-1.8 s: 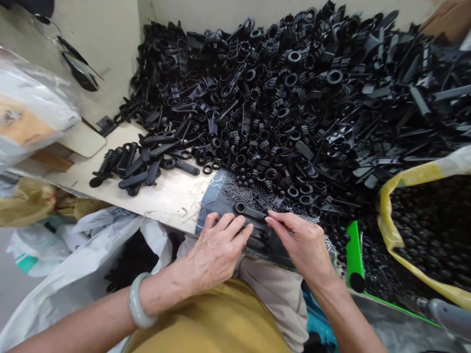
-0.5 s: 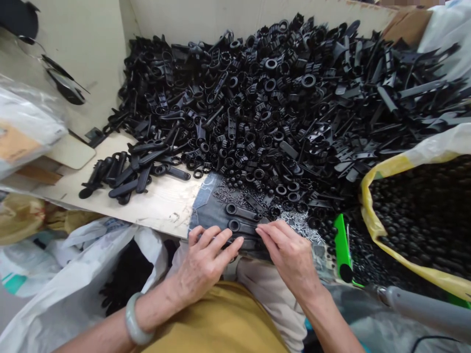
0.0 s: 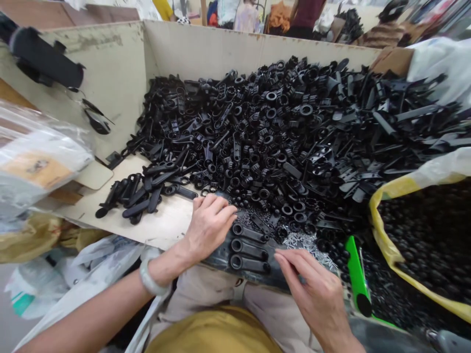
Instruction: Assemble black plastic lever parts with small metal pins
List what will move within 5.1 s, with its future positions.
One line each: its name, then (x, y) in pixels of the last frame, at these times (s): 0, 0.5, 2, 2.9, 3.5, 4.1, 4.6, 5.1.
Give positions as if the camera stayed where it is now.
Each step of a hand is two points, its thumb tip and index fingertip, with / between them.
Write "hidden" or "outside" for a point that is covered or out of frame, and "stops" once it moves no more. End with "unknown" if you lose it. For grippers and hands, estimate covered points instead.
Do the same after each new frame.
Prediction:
left hand: (234, 216)/(237, 213) (235, 207)/(236, 207) (256, 271)/(267, 269) (259, 267)/(266, 265) (271, 266)/(276, 262) (279, 271)/(273, 266) (278, 271)/(273, 269) (274, 271)/(276, 268)
right hand: (282, 259)/(275, 258) (246, 200)/(250, 209) (266, 255)/(268, 256) (275, 260)/(274, 244) (281, 272)/(271, 268) (294, 290)/(282, 278) outside unknown

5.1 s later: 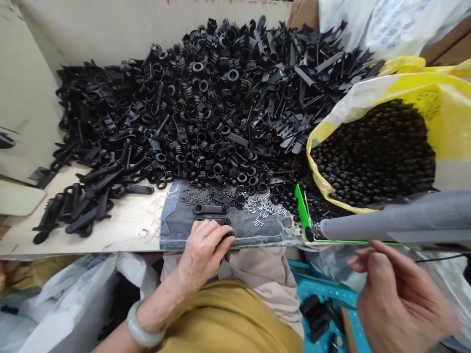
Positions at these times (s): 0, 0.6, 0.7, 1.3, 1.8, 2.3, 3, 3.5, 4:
grey electric screwdriver: (408, 221) (454, 238) (444, 227) (330, 196) (324, 198) (267, 227) (248, 224) (246, 215) (299, 217)
left hand: (231, 235)/(233, 232) (231, 235)/(235, 231) (230, 235)/(235, 231) (229, 235)/(233, 228) (230, 234)/(232, 230) (230, 235)/(231, 233) (230, 235)/(231, 243) (232, 236)/(232, 237) (230, 235)/(230, 238)

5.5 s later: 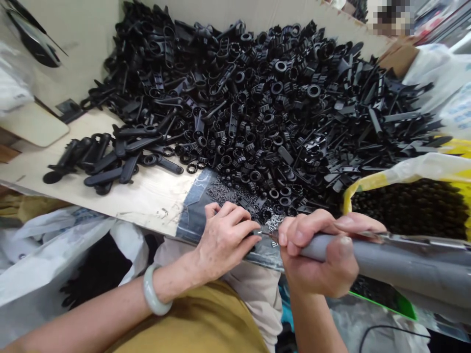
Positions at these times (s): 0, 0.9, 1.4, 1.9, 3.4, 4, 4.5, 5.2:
grey electric screwdriver: (401, 267) (383, 260) (376, 257) (347, 235) (387, 236) (370, 226) (373, 230) (316, 197)
left hand: (260, 232)/(259, 229) (249, 233)/(252, 228) (254, 234)/(251, 235) (252, 232)/(247, 238) (255, 221)/(255, 215) (255, 219)/(252, 222) (255, 219)/(251, 222) (251, 218)/(248, 221)
right hand: (338, 234)/(347, 231) (299, 227)/(312, 225) (287, 223)/(303, 224) (274, 215)/(285, 219) (299, 206)/(313, 206) (288, 200)/(301, 202) (286, 202)/(299, 203) (266, 193)/(272, 200)

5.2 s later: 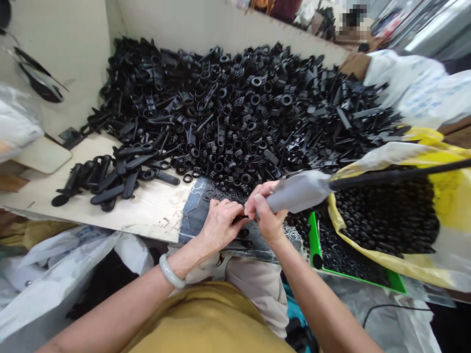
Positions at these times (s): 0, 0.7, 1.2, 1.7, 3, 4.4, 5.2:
grey electric screwdriver: (298, 192) (337, 226) (374, 258) stops
black plastic lever with ring end: hidden (239, 240) (224, 241) outside hidden hidden hidden
black plastic lever with ring end: hidden (238, 252) (226, 259) outside hidden hidden hidden
black plastic lever with ring end: hidden hidden hidden hidden hidden (199, 208) (228, 216)
black plastic lever with ring end: hidden hidden hidden hidden hidden (153, 153) (216, 234)
black plastic lever with ring end: hidden hidden hidden hidden hidden (129, 160) (201, 226)
left hand: (247, 218)/(244, 221) (231, 224)/(232, 227) (121, 297)/(124, 300) (109, 350)/outside (137, 188)/(130, 173) (144, 163)/(139, 149) (217, 231)/(210, 222)

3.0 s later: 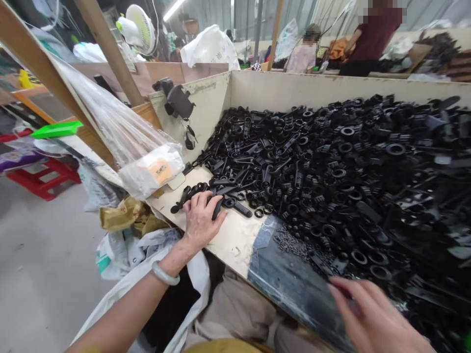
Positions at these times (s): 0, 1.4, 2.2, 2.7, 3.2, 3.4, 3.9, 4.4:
black plastic lever with ring end: hidden (272, 245) (304, 266) stops
black plastic lever with ring end: hidden (243, 185) (295, 286) (292, 285) (304, 282) stops
black plastic lever with ring end: hidden (230, 190) (285, 270) (269, 279) (298, 304) (300, 312) (308, 305) (307, 297)
left hand: (224, 210)/(221, 197) (243, 195)/(238, 182) (305, 283)/(290, 267) (272, 278)/(269, 274) (311, 323)/(301, 302) (303, 329)/(298, 306) (299, 294)/(317, 282) (298, 291)/(312, 272)
right hand: (319, 281)/(312, 272) (281, 255)/(274, 244) (298, 308)/(294, 285) (314, 298)/(298, 285) (323, 338)/(315, 314) (321, 333)/(313, 315) (321, 315)/(310, 306) (321, 310)/(305, 297)

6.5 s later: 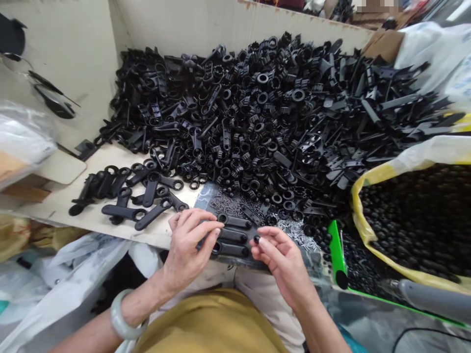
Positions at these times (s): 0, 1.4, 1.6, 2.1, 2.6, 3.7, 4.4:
left hand: (214, 227)/(223, 227) (237, 239)/(242, 235) (237, 238)/(241, 233) (237, 237)/(241, 233) (237, 238)/(242, 233) (242, 241)/(247, 234) (250, 238)/(252, 237)
right hand: (261, 239)/(258, 231) (254, 226)/(248, 220) (252, 225)/(248, 222) (253, 227)/(246, 220) (250, 225)/(248, 223) (254, 226)/(251, 217) (267, 232)/(259, 226)

